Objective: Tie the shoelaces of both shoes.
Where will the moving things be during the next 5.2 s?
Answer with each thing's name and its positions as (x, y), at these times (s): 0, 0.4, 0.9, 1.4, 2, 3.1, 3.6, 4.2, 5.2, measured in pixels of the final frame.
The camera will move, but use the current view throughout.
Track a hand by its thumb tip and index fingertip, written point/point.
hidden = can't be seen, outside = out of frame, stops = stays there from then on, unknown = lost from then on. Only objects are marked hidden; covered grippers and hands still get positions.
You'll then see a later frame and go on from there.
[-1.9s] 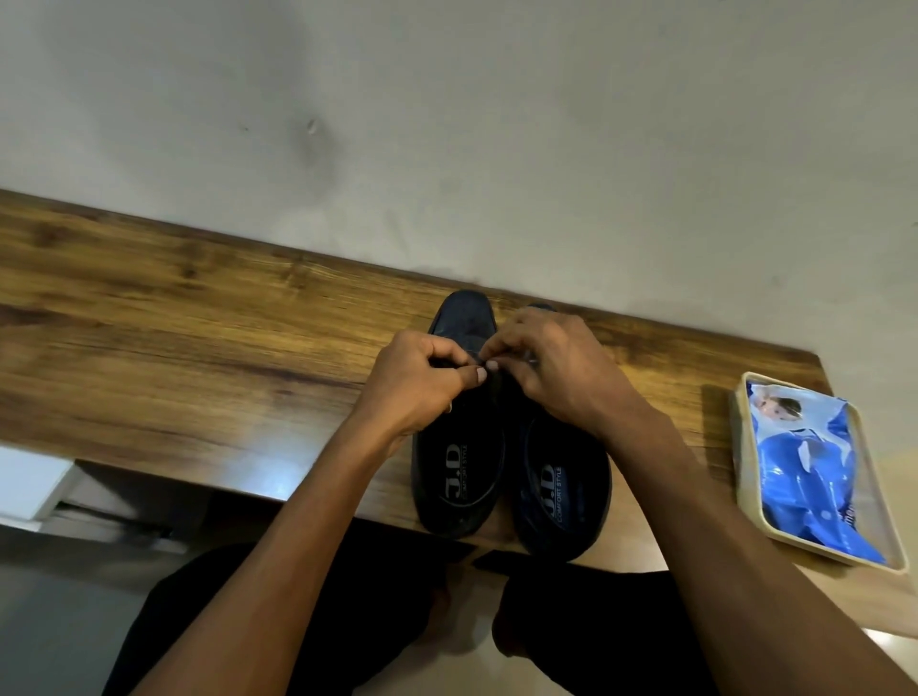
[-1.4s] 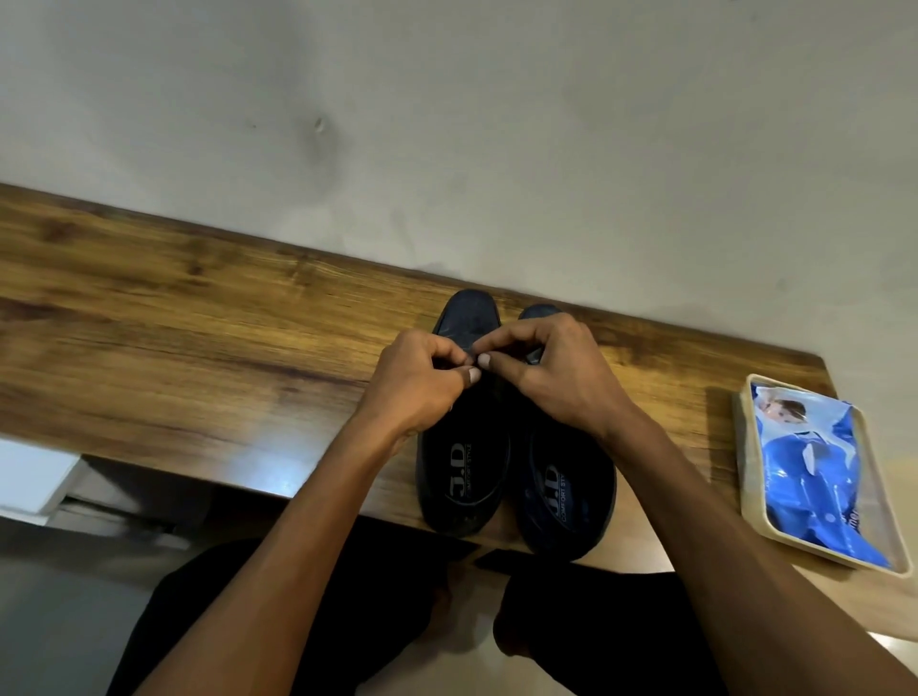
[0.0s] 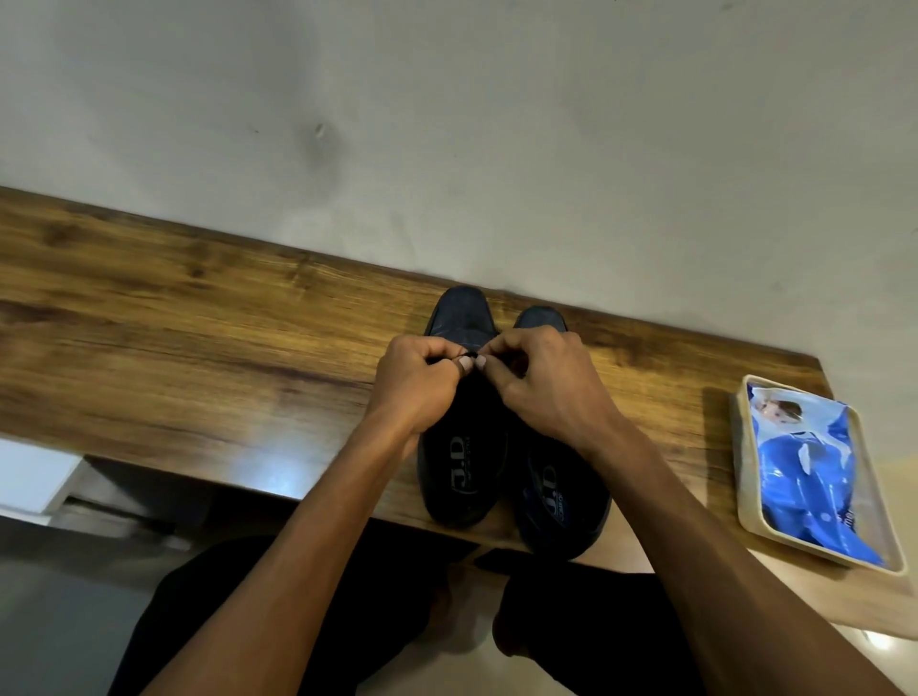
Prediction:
left hand: (470, 355)/(481, 360) (470, 356)/(481, 361) (461, 357)/(477, 362) (454, 353)/(455, 360) (454, 350)/(464, 348) (442, 346)/(447, 348) (440, 345)/(443, 343) (485, 401)/(420, 358) (548, 385)/(522, 360)
right hand: (479, 355)/(477, 355) (476, 354)/(480, 359) (474, 361)/(480, 365) (469, 362)/(463, 357) (476, 345)/(479, 316) (501, 358)/(510, 368) (506, 379)/(521, 378) (495, 386)/(519, 387) (580, 401)/(592, 376)

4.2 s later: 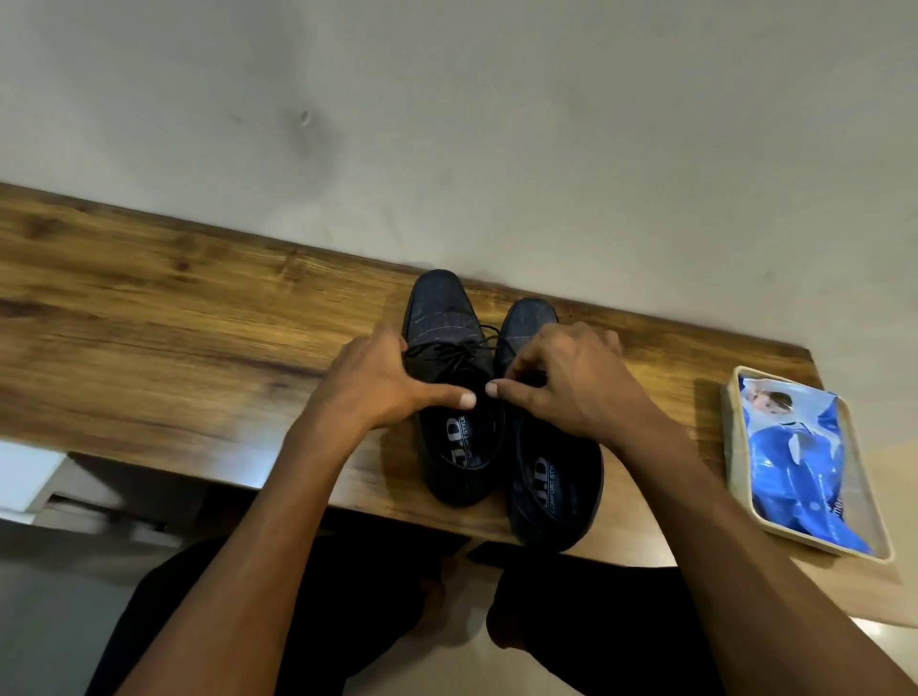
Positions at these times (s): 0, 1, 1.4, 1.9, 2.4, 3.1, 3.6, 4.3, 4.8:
left hand: (475, 394)/(409, 351) (538, 377)/(512, 352) (556, 403)/(550, 371) (540, 387)/(541, 390) (551, 390)/(547, 390) (553, 379)/(511, 417) (539, 349)/(543, 357) (593, 330)/(590, 315) (562, 364)/(564, 362)
right hand: (485, 378)/(510, 380) (570, 393)/(583, 368) (562, 410)/(568, 403) (566, 382)/(564, 389) (597, 353)/(594, 331) (569, 371)/(589, 411) (594, 355)/(584, 370) (571, 353)/(552, 360) (565, 350)/(569, 350)

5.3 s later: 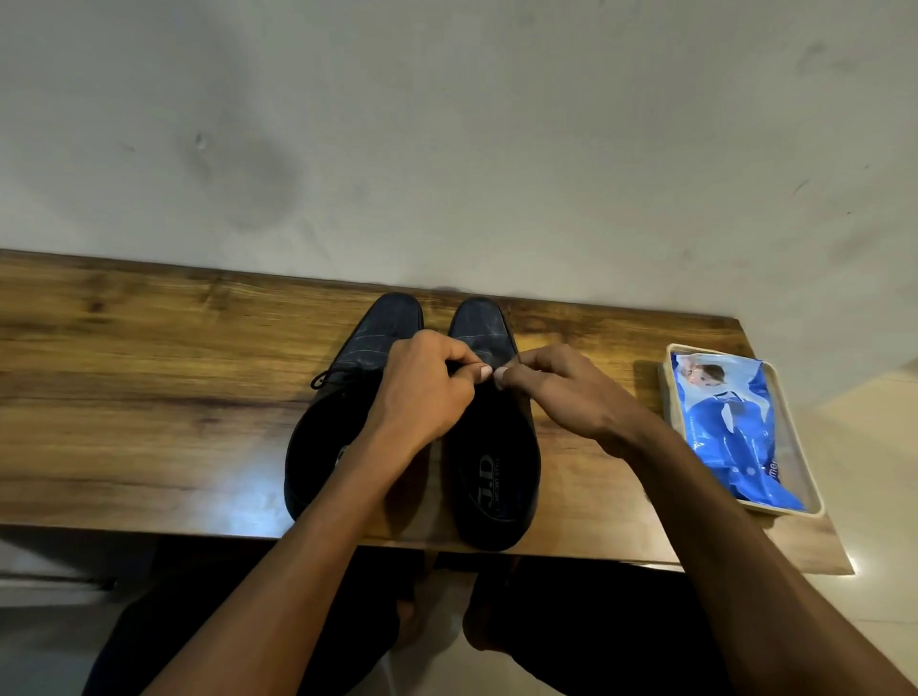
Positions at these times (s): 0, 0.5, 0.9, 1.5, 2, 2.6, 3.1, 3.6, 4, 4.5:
left hand: (483, 363)/(487, 363) (484, 364)/(483, 365) (470, 363)/(470, 364) (489, 356)/(448, 396) (453, 361)/(448, 383) (449, 342)/(464, 346) (444, 333)/(450, 330) (492, 344)/(499, 317) (496, 367)/(498, 364) (493, 369)/(495, 371)
right hand: (493, 367)/(492, 393) (541, 359)/(543, 390) (577, 358)/(591, 395) (508, 362)/(552, 420) (522, 387)/(530, 413) (535, 335)/(536, 334) (495, 361)/(496, 355) (494, 357)/(487, 365) (496, 357)/(496, 369) (499, 358)/(498, 365)

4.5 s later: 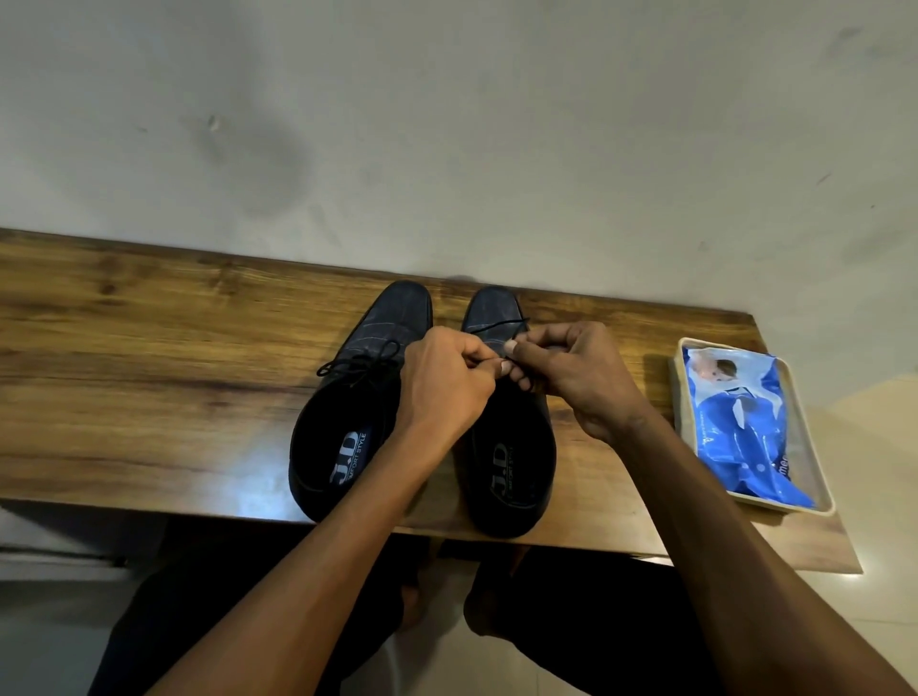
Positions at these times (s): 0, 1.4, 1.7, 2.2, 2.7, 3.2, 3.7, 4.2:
left hand: (503, 359)/(504, 360) (494, 363)/(496, 372) (496, 363)/(498, 371) (493, 366)/(498, 372) (461, 359)/(467, 367) (455, 353)/(459, 363) (461, 344)/(464, 355) (539, 395)/(532, 364)
right hand: (509, 348)/(508, 355) (514, 375)/(520, 386) (529, 383)/(528, 387) (537, 380)/(530, 372) (559, 407)/(557, 405) (567, 427)/(563, 423) (565, 432)/(564, 427) (529, 366)/(526, 365)

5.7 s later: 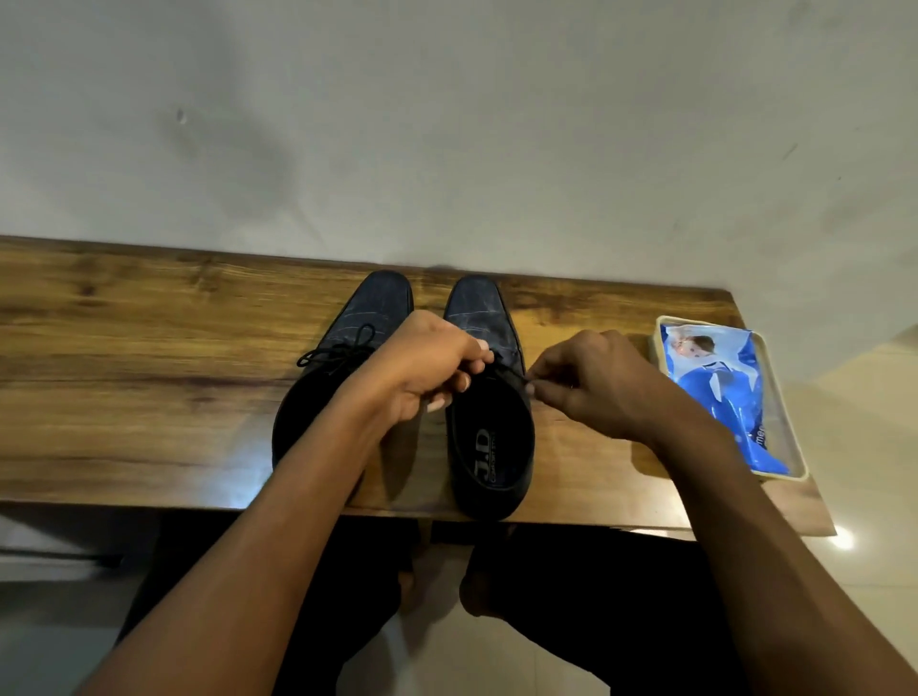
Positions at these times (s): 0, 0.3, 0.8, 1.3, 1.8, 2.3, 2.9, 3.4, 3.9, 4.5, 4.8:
left hand: (480, 351)/(487, 366) (495, 348)/(504, 356) (506, 344)/(505, 356) (490, 344)/(491, 358) (481, 354)/(479, 352) (478, 345)/(484, 357) (490, 344)/(494, 351) (458, 342)/(457, 345) (516, 358)/(512, 333) (507, 356)/(501, 357) (510, 352)/(497, 348)
right hand: (532, 383)/(526, 385) (506, 366)/(511, 382) (508, 323)/(510, 331) (501, 356)/(487, 332) (494, 353)/(497, 367) (495, 337)/(486, 341) (501, 344)/(500, 353) (516, 373)/(526, 372) (520, 344)/(523, 359) (524, 369)/(537, 373) (520, 346)/(542, 343)

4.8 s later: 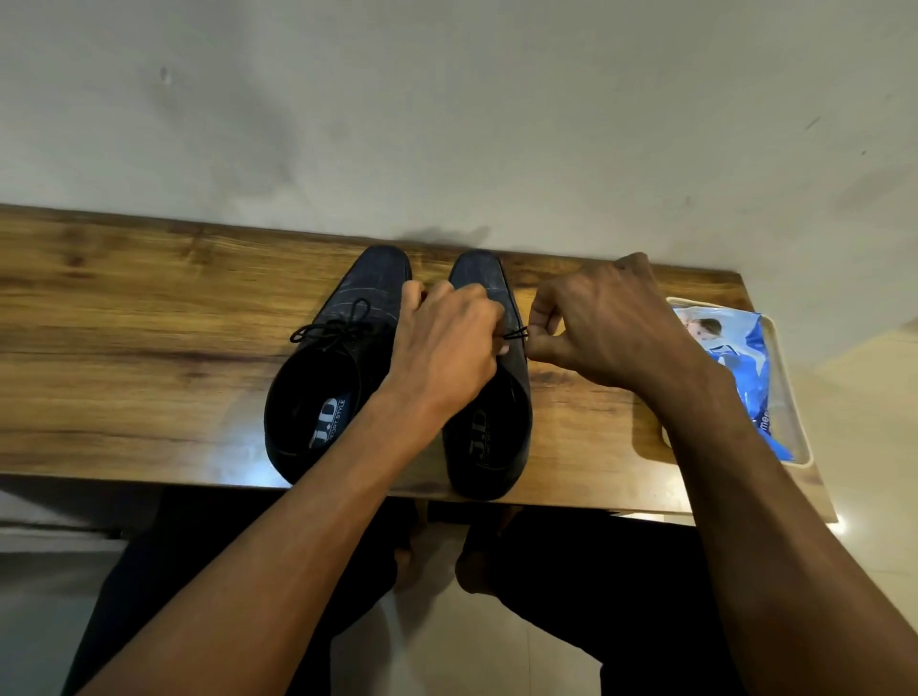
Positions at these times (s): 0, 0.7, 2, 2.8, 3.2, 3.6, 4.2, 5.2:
black leather dress shoe: (334, 360) (353, 370) (399, 360) (405, 356) (404, 356) (402, 357) (402, 359) (406, 351)
left hand: (511, 331)/(498, 326) (383, 289)/(377, 269) (368, 391)/(361, 397) (375, 376)/(363, 381) (376, 369)/(371, 354) (422, 389)/(379, 324) (396, 446)/(397, 434) (391, 433)/(392, 424)
right hand: (522, 325)/(545, 322) (510, 369)/(529, 329) (520, 386)/(527, 345) (520, 384)/(529, 363) (512, 381)/(530, 365) (486, 398)/(524, 321) (465, 467)/(490, 446) (475, 453)/(500, 428)

